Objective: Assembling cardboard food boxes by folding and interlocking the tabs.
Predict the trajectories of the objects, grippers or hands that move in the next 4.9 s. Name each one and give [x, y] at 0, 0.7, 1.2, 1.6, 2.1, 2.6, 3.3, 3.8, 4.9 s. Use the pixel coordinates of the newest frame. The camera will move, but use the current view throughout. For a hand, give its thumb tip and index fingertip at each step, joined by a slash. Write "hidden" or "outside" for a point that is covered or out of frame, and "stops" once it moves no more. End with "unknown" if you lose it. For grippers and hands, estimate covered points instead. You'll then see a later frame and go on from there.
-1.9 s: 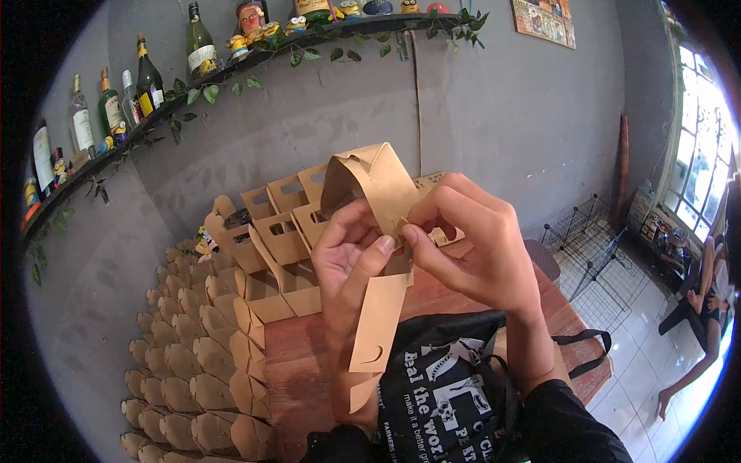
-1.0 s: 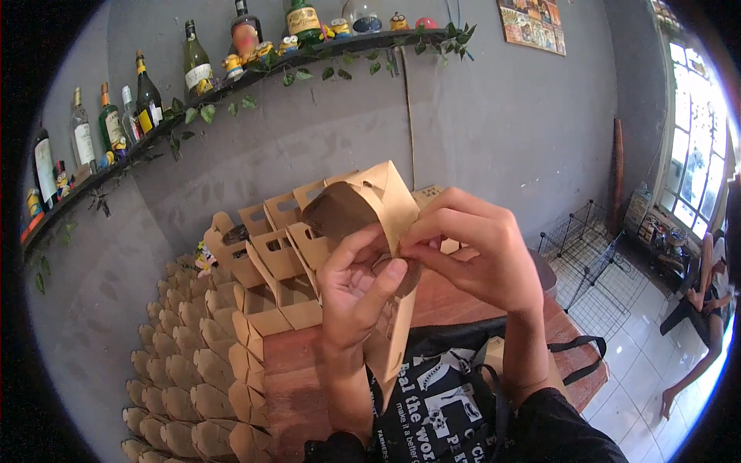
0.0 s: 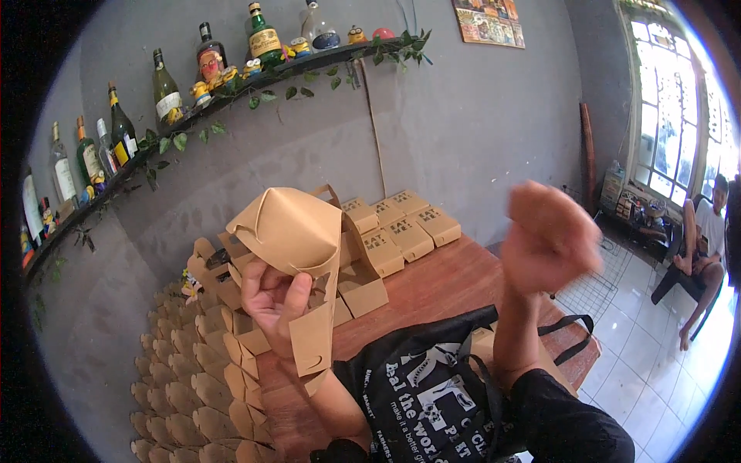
brown cardboard food box: [299, 245] [284, 251] [275, 255] [361, 244] [377, 214] [368, 196] [351, 216] [359, 225] [327, 235]
left hand: [306, 275]/[278, 241] [288, 275]/[262, 246] [285, 277]/[256, 247] [365, 278]/[344, 240] [368, 283]/[369, 264] [336, 265]/[337, 257] [329, 265]/[313, 264] [242, 266]/[235, 253] [255, 238]/[275, 263]
right hand: [588, 242]/[555, 252] [487, 153]/[461, 182] [419, 169]/[408, 192] [384, 220]/[376, 177] [448, 151]/[399, 152] [483, 136]/[440, 166] [419, 159]/[398, 179] [413, 172]/[417, 200] outside

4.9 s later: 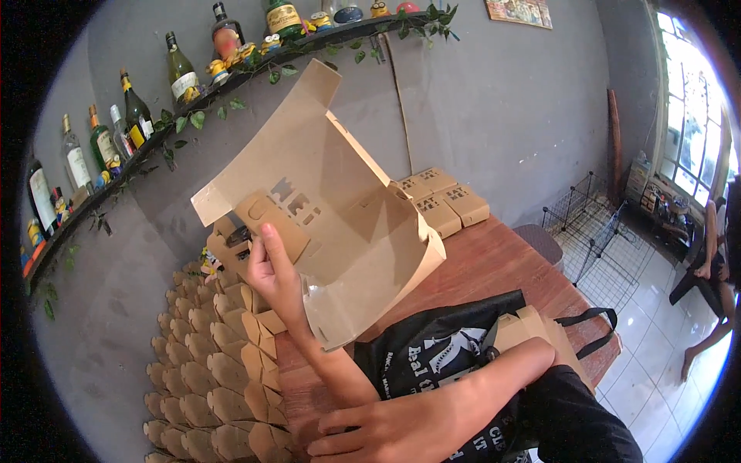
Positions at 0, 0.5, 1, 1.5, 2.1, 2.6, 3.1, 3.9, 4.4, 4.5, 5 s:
brown cardboard food box: [336, 220] [368, 251] [412, 238] [409, 237] [390, 252] [375, 245] [381, 244] [402, 288] [400, 272] [407, 264] [354, 267]
left hand: [257, 227]/[280, 253] [285, 245]/[297, 272] [322, 230]/[329, 267] [333, 219]/[339, 261] [316, 229]/[324, 220] [312, 232]/[324, 220] [291, 233]/[283, 203] [300, 256]/[289, 225] [307, 265]/[304, 223] [337, 265]/[312, 220] [323, 243]/[288, 217]
right hand: outside [465, 150]/[466, 120] [501, 142]/[477, 136] [490, 142]/[458, 158] [432, 158]/[428, 186] [419, 193]/[423, 157] [453, 165]/[439, 146] [473, 198]/[435, 190] [476, 207]/[434, 206] [471, 208]/[433, 208] [418, 274]/[399, 202]

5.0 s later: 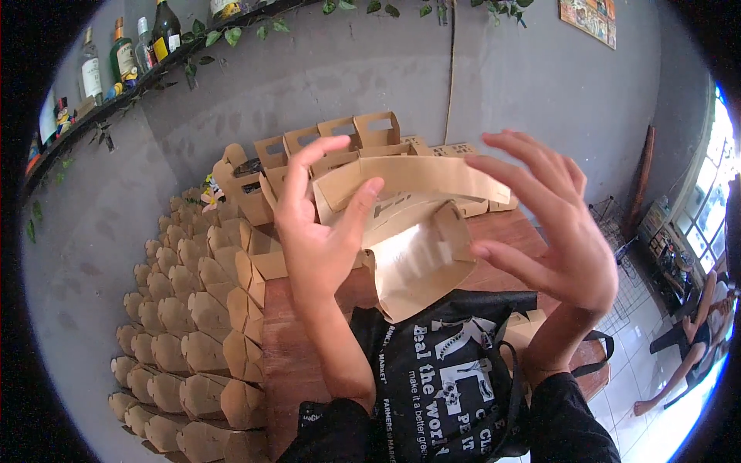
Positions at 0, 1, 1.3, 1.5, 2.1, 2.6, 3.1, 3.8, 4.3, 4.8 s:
brown cardboard food box: [411, 220] [415, 233] [466, 173] [457, 200] [445, 191] [451, 215] [461, 232] [468, 232] [460, 225] [426, 203]
left hand: [382, 182]/[348, 142] [326, 174]/[271, 135] [419, 211]/[391, 172] [460, 194]/[461, 180] [430, 188]/[414, 152] [449, 207]/[435, 184] [455, 225]/[446, 194] [464, 227]/[451, 195] [457, 218]/[446, 189] [447, 206]/[430, 164]
right hand: [483, 247]/[485, 162] [512, 201]/[513, 185] [518, 161]/[526, 157] [496, 184]/[513, 177] [499, 195]/[511, 191] [485, 213]/[506, 211] [490, 218]/[517, 218] [500, 233]/[518, 222] [493, 221]/[501, 206] [475, 203]/[492, 182]

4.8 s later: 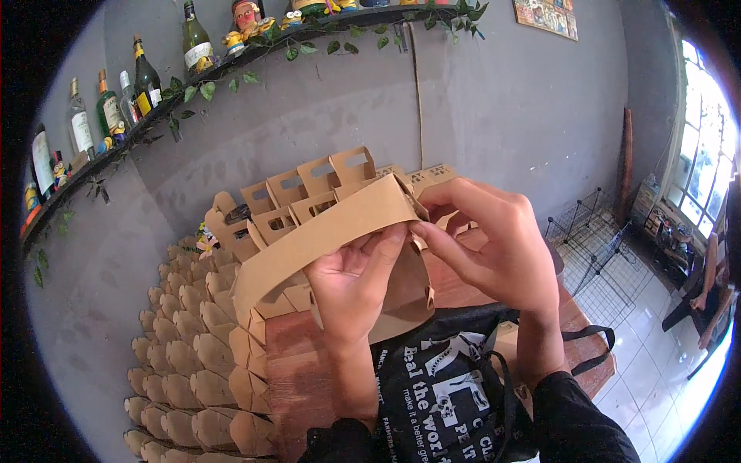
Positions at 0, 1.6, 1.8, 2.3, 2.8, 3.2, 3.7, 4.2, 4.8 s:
brown cardboard food box: [376, 237] [424, 193] [442, 191] [459, 224] [443, 216] [444, 207] [473, 216] [447, 208] [432, 191]
left hand: [397, 237]/[377, 202] [391, 224]/[384, 215] [382, 218]/[375, 209] [399, 221]/[390, 215] [388, 217]/[372, 219] [402, 236]/[389, 242] [418, 249]/[399, 252] [372, 280]/[349, 271] [346, 257]/[333, 256]
right hand: [419, 231]/[434, 209] [439, 186]/[428, 186] [442, 196]/[438, 186] [429, 217]/[428, 206] [419, 218]/[406, 207] [428, 238]/[420, 223] [437, 253]/[426, 208] [392, 270]/[376, 232] [379, 262]/[365, 219]

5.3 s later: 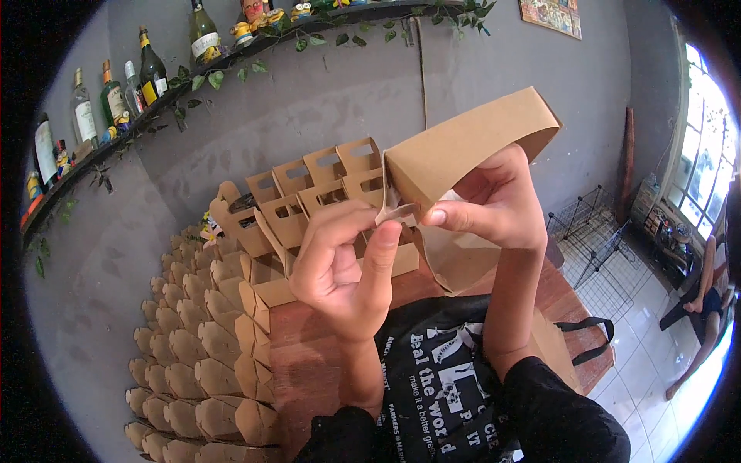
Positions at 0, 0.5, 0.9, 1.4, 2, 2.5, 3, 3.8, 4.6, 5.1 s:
brown cardboard food box: [463, 179] [470, 177] [469, 180] [452, 174] [459, 180] [420, 199] [394, 216] [348, 152] [313, 164] [287, 197]
left hand: [395, 225]/[374, 215] [416, 237]/[395, 227] [424, 248]/[401, 237] [384, 214]/[363, 201] [366, 193]/[354, 178] [350, 195]/[345, 202] [306, 195]/[309, 201] [257, 235]/[270, 177] [275, 218]/[296, 169] [256, 214]/[282, 170]
right hand: [429, 219]/[420, 170] [443, 234]/[434, 178] [448, 251]/[439, 178] [405, 212]/[397, 175] [392, 201]/[393, 187] [397, 250]/[397, 221] [415, 158]/[416, 118] [467, 98]/[447, 78] [386, 183]/[364, 139] [350, 242]/[328, 216]

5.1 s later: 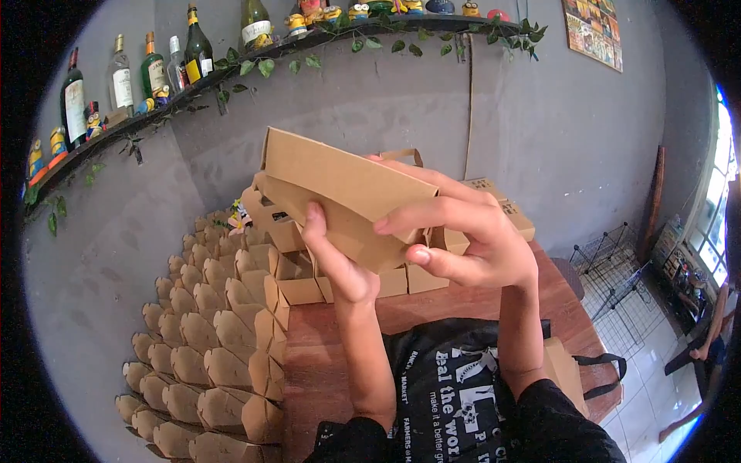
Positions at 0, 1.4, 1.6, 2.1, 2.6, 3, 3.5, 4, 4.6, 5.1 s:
brown cardboard food box: [347, 197] [377, 194] [371, 193] [440, 157] [562, 138] [515, 83] [478, 189] [465, 178] stops
left hand: [309, 209]/[339, 168] [301, 237]/[316, 193] [284, 228]/[325, 178] [363, 188]/[357, 156] [368, 199]/[366, 158] [384, 237]/[374, 165] [403, 315]/[357, 188] [438, 292]/[374, 181] [434, 289]/[368, 185] [415, 273]/[376, 175]
right hand: [413, 254]/[394, 224] [400, 271]/[390, 181] [403, 260]/[397, 174] [423, 226]/[431, 119] [548, 129]/[567, 130] [478, 102]/[517, 86] [467, 216]/[477, 187] [460, 207]/[460, 183] [464, 210]/[464, 171] [557, 308]/[559, 274]

